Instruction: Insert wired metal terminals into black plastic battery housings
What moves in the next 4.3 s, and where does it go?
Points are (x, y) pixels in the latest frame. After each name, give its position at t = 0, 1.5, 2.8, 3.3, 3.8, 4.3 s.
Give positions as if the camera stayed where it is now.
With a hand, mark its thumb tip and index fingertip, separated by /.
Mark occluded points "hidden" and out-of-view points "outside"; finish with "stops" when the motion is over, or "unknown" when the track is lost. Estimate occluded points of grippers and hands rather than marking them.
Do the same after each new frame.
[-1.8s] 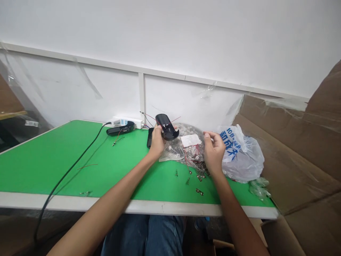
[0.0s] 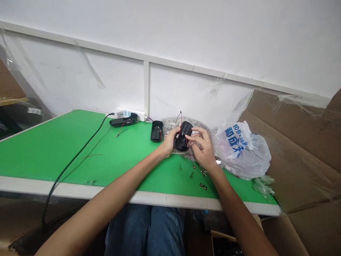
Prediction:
black plastic battery housing: (183, 137) (183, 133) (183, 134) (193, 130) (196, 136) (193, 136)
right hand: (192, 140)/(184, 138) (188, 138)/(187, 139) (187, 140)/(183, 144) (209, 127)/(197, 131) (207, 132)/(195, 137) (199, 134)/(195, 142)

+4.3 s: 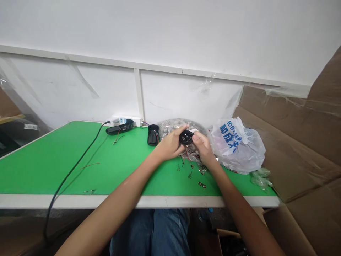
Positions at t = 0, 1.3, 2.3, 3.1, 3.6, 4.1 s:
black plastic battery housing: (187, 137) (195, 123) (168, 121) (182, 132) (184, 134) (186, 134)
small metal spring terminal: (178, 167) (178, 167) (178, 167) (182, 144) (185, 139) (188, 137)
left hand: (183, 144)/(187, 125) (185, 131)/(188, 133) (170, 126)/(170, 124) (179, 130)/(180, 133) (183, 132)/(184, 136) (183, 131)/(186, 135)
right hand: (192, 134)/(190, 143) (192, 133)/(188, 131) (179, 175)/(175, 166) (184, 143)/(185, 143) (185, 139)/(189, 136) (189, 135)/(193, 134)

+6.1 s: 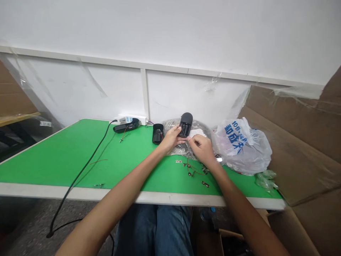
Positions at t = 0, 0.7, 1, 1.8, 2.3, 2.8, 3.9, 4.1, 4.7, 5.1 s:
black plastic battery housing: (185, 124) (193, 121) (192, 125) (190, 126) (185, 126) (188, 128) (189, 129) (186, 128) (139, 136) (54, 149)
left hand: (184, 127)/(184, 126) (195, 130)/(193, 127) (195, 134)/(195, 133) (189, 135)/(191, 135) (186, 131)/(182, 140) (186, 133)/(185, 139) (187, 134)/(185, 139) (185, 131)/(184, 138) (135, 142)/(137, 152) (42, 154)/(39, 166)
right hand: (188, 137)/(194, 148) (195, 132)/(195, 133) (200, 134)/(198, 134) (196, 140)/(198, 136) (194, 142)/(190, 137) (190, 144)/(187, 142) (189, 145)/(187, 143) (189, 144)/(186, 138) (197, 139)/(203, 125) (198, 139)/(204, 126)

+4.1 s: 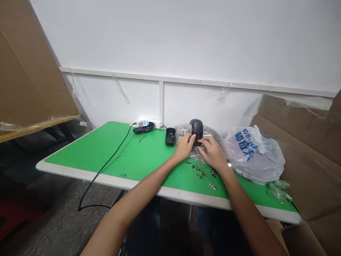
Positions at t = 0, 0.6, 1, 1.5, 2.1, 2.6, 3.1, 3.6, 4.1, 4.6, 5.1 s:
black plastic battery housing: (197, 132) (155, 136) (92, 142) (100, 149) stops
black plastic battery housing: (170, 137) (170, 137) (170, 137) (170, 137) (170, 137) (169, 130) (170, 134) (170, 134) (172, 132) (171, 139) (172, 137)
left hand: (195, 135)/(194, 141) (153, 141)/(154, 149) (86, 145)/(84, 154) (92, 147)/(88, 158) (130, 152)/(130, 150) (173, 129)/(166, 131) (170, 123)/(169, 126) (169, 128)/(163, 129) (172, 137)/(166, 131) (174, 136)/(165, 130) (179, 144)/(168, 133)
right hand: (198, 146)/(196, 141) (206, 142)/(213, 130) (207, 142)/(213, 131) (217, 140)/(232, 133) (230, 156)/(247, 150) (227, 156)/(237, 148) (159, 163)/(162, 158) (164, 157)/(164, 158) (175, 142)/(175, 140) (180, 135)/(178, 136) (183, 133)/(180, 135)

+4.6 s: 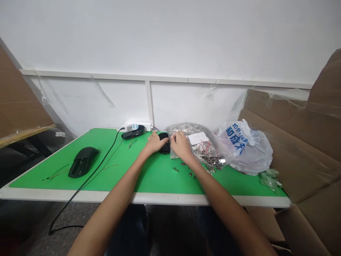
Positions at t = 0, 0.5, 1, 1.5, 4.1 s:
black plastic battery housing: (164, 142) (164, 140) (166, 136) (165, 129) (166, 131)
left hand: (167, 138)/(157, 133) (173, 146)/(160, 136) (169, 144)/(165, 131) (168, 135)/(162, 121) (177, 137)/(166, 127)
right hand: (173, 137)/(171, 138) (176, 135)/(173, 137) (176, 133)/(174, 132) (178, 129)/(178, 129) unknown

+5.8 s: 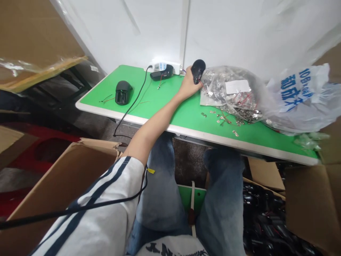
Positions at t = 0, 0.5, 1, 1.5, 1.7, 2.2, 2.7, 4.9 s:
black plastic battery housing: (198, 71) (200, 71) (178, 88) (79, 198) (88, 211) (123, 195) (125, 189) (188, 84)
left hand: (208, 82)/(199, 67) (205, 80)/(197, 67) (184, 91)/(175, 84) (91, 189)/(85, 190) (98, 202)/(96, 201) (133, 194)/(122, 193) (133, 190)/(118, 184) (183, 71)/(189, 79)

